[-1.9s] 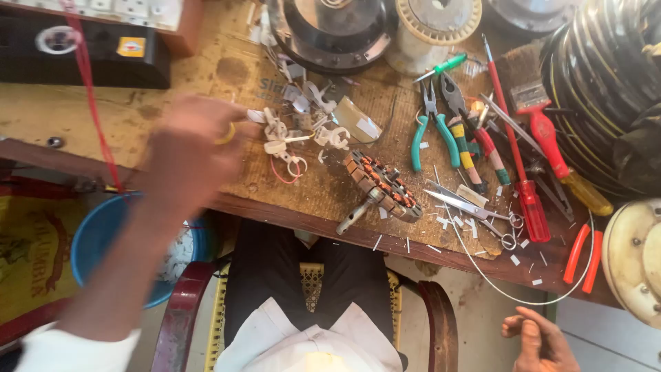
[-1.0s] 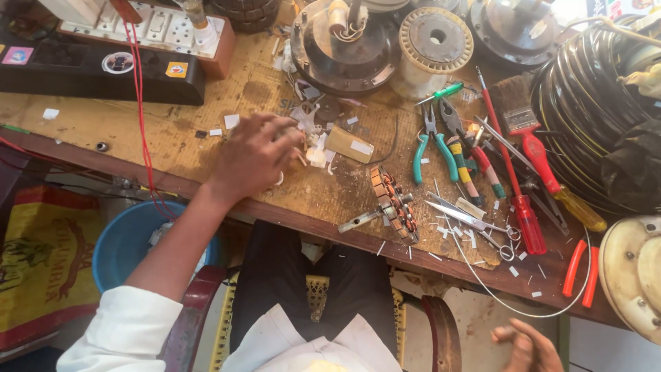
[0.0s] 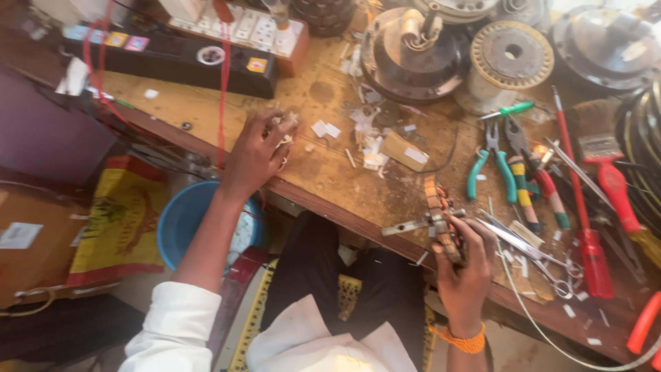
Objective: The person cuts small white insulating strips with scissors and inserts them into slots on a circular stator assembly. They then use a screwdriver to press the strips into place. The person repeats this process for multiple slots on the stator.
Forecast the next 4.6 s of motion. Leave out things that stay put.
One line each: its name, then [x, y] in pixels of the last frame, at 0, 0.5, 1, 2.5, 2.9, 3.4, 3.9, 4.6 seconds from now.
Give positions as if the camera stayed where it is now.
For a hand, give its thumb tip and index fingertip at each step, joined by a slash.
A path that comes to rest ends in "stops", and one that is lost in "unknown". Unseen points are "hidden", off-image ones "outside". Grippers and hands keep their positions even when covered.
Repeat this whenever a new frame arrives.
copper-wound stator with shaft: [440, 219] [441, 220] [439, 222] [439, 222] [438, 220] [445, 195] [430, 194] [460, 201]
small white insulating paper strip: hidden hidden hidden [365, 164] [364, 177] hidden hidden [382, 299]
bunch of white plastic parts with red wire: [284, 134] [261, 134] stops
left hand: [289, 147]/[292, 124] [342, 169]/[354, 149] [309, 131]/[317, 109] [353, 182]/[367, 160] [367, 216]/[361, 177] [355, 237]/[363, 232] [339, 270]/[338, 262] [377, 297]/[379, 294]
right hand: [433, 241]/[455, 220] [434, 241]/[455, 220] [433, 240]/[454, 220] [433, 238]/[453, 218] [432, 236]/[452, 215] [455, 211]/[454, 182] [439, 209]/[438, 181] [389, 303]/[387, 293]

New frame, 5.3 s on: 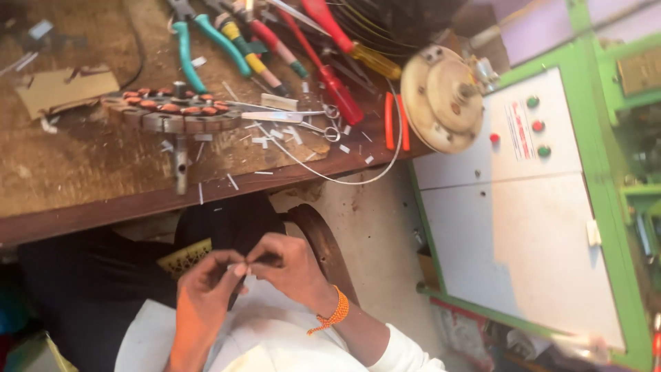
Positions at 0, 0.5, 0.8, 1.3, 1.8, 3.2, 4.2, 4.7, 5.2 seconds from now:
steel scissors: [289, 118] [289, 118] [300, 113] [330, 103] [300, 256] [295, 253] [305, 220] [323, 221] [336, 202]
small white insulating paper strip: [248, 269] [138, 297] [174, 266] [253, 230] [273, 224] [268, 223] [273, 250] [275, 246] [270, 235]
left hand: [240, 266]/[243, 263] [152, 285]/[146, 285] [173, 265]/[171, 258] [251, 232]/[248, 216] [268, 217]/[267, 210] [263, 214]/[264, 215] [274, 254]/[253, 216] [281, 248]/[280, 245] [264, 235]/[264, 223]
right hand: [247, 270]/[255, 263] [359, 128]/[357, 116] [342, 127]/[330, 96] [364, 138]/[358, 124] [313, 316]/[287, 282] [303, 299]/[288, 281] [287, 249]/[286, 225] [284, 253]/[290, 236] [285, 233]/[290, 219]

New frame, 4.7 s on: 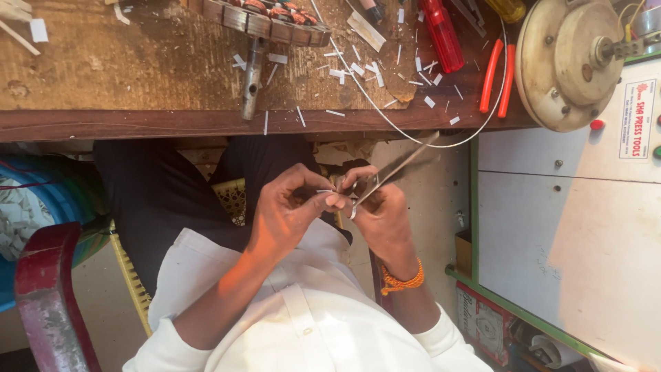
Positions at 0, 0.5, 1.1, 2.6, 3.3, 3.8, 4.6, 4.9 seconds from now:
steel scissors: [384, 178] [410, 158] [337, 215] [344, 203] [342, 205] [450, 157] [351, 170] [325, 204]
small white insulating paper strip: [325, 191] [325, 177] [311, 168] [321, 168] [319, 170] [312, 162] [315, 159] [303, 156]
left hand: [333, 195]/[331, 191] [320, 174]/[323, 161] [305, 159]/[310, 159] [314, 158]/[317, 162] [314, 160]/[315, 166] [303, 168]/[308, 163] [298, 162]/[303, 150] [293, 155]/[296, 152]
right hand: [333, 201]/[343, 185] [341, 180]/[350, 165] [345, 280]/[321, 238] [343, 257]/[330, 231] [345, 259]/[332, 235] [382, 204]/[379, 161] [330, 226]/[324, 192] [321, 276]/[310, 235]

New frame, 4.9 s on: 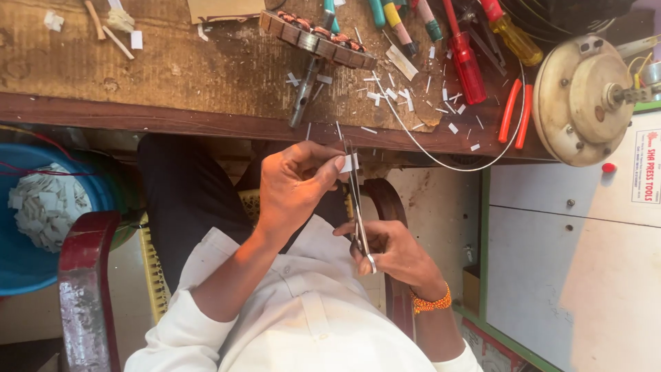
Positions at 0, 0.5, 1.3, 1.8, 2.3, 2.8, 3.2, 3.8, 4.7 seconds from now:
steel scissors: [357, 209] [356, 205] [360, 204] [427, 169] [380, 202] [361, 213] [360, 213] [416, 214] [432, 83]
small white insulating paper strip: [348, 162] [348, 160] [341, 161] [334, 160] [348, 177] [353, 179] [351, 177] [332, 193] [324, 152]
left hand: [341, 160]/[342, 159] [338, 159]/[340, 157] [337, 157]/[339, 155] [331, 163]/[341, 148] [344, 169]/[349, 167] [351, 174]/[352, 175] [351, 170]/[350, 174] [325, 193]/[330, 184] [314, 154]/[313, 151]
right hand: [353, 272]/[339, 237] [354, 270]/[345, 242] [357, 266]/[357, 255] [400, 238]/[380, 197] [373, 265]/[352, 227] [350, 277]/[339, 243] [356, 273]/[345, 251] [390, 246]/[387, 224] [340, 161]/[338, 132]

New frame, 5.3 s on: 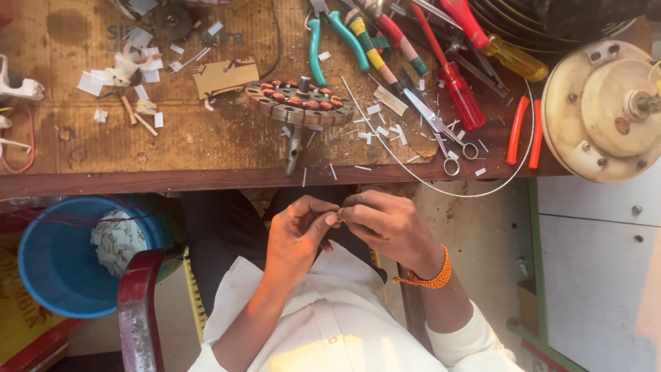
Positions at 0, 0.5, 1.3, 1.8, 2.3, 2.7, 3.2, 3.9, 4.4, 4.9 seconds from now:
copper-wound stator with shaft: [299, 104] [299, 104] [299, 104] [299, 104] [299, 104] [299, 104] [299, 104] [299, 104] [299, 104] [313, 97]
small white insulating paper strip: [340, 216] [319, 201] [330, 197] [322, 203] [318, 218] [304, 217] [311, 211] [313, 208] [323, 225] [411, 188]
left hand: [332, 215]/[335, 213] [314, 202]/[312, 202] [325, 204]/[321, 193] [314, 208]/[311, 202] [315, 221]/[316, 220] [300, 220]/[303, 216] [305, 212]/[301, 210] [302, 214]/[304, 197] [319, 231]/[319, 223] [349, 155]/[373, 121]
right hand: [348, 220]/[346, 212] [328, 206]/[330, 194] [332, 197]/[338, 181] [327, 207]/[333, 195] [322, 225]/[325, 216] [309, 223]/[308, 216] [318, 215]/[319, 203] [322, 206]/[325, 200] [330, 217]/[332, 218] [418, 192]/[415, 186]

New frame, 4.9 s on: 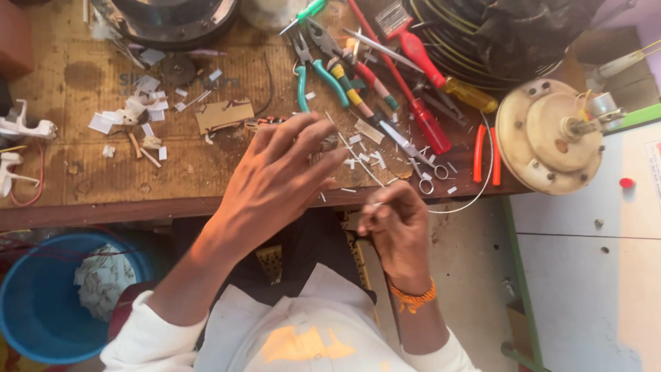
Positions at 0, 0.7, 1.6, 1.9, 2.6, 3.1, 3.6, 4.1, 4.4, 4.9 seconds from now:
copper-wound stator with shaft: [289, 132] [230, 159] [260, 136] [266, 138] [271, 144] [267, 131] [267, 133] [270, 145] [278, 148] [283, 146]
small white insulating paper strip: [376, 207] [409, 208] [265, 165] [265, 157] [280, 170] [279, 128] [264, 135] [262, 149] stops
left hand: [320, 180]/[338, 149] [227, 178]/[210, 138] [257, 154]/[226, 79] [259, 156]/[229, 78] [260, 142]/[253, 115] [262, 138]/[261, 112] [266, 140]/[260, 116] [271, 160]/[271, 127] [263, 164]/[270, 144] [264, 160]/[256, 149]
right hand: [382, 209]/[380, 205] [411, 213]/[412, 209] [274, 163]/[273, 160] [273, 157]/[272, 152] [284, 159]/[287, 157] [287, 128]/[289, 121] [277, 138]/[271, 127] [276, 151]/[268, 144] [280, 153]/[275, 143] [281, 152]/[276, 143]

